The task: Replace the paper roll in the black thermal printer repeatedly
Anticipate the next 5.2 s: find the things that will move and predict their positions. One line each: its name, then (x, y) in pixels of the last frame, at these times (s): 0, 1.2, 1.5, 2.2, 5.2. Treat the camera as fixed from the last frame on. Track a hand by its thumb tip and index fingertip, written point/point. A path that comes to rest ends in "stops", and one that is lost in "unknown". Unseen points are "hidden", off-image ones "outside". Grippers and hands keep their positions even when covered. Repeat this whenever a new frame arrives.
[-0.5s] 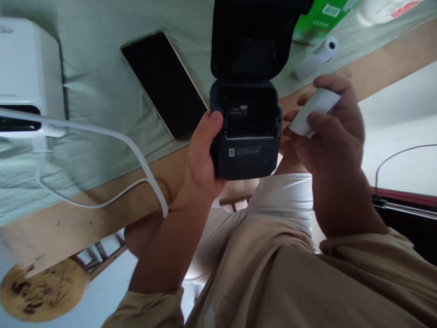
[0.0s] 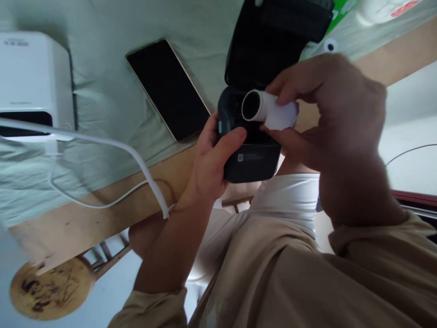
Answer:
black thermal printer: (249, 137) (251, 129) (250, 131) (256, 131) (252, 138)
thin white paper roll with wide core: (268, 109) (261, 156) (253, 159) (259, 143) (263, 121)
left hand: (246, 123)/(241, 116) (252, 135)/(231, 106) (227, 119)/(240, 116) (217, 110)/(238, 116) (246, 121)/(242, 118)

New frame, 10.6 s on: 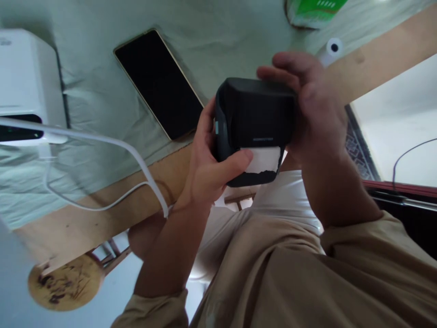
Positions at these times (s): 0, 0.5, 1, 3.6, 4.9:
thin white paper roll with wide core: (262, 159) (261, 162) (261, 140) hidden (274, 63)
white paper roll with narrow core: (330, 52) (330, 52) hidden hidden (261, 161)
left hand: (257, 138)/(228, 103) (223, 110)/(235, 112) (216, 109)/(236, 114) (235, 117)/(237, 112) (246, 147)/(229, 102)

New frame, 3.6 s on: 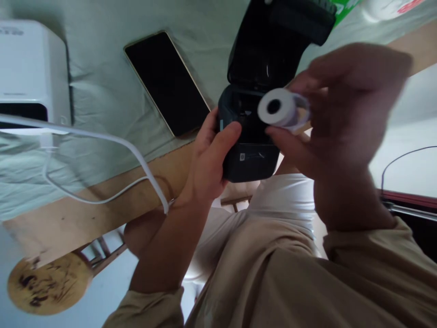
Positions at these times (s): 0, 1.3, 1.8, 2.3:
black thermal printer: (250, 132) (258, 130) (253, 129) (257, 124)
white paper roll with narrow core: hidden (262, 161) (259, 159) (275, 153)
left hand: (240, 117)/(242, 112) (248, 146)/(233, 103) (243, 137)/(236, 108) (254, 151)/(217, 100)

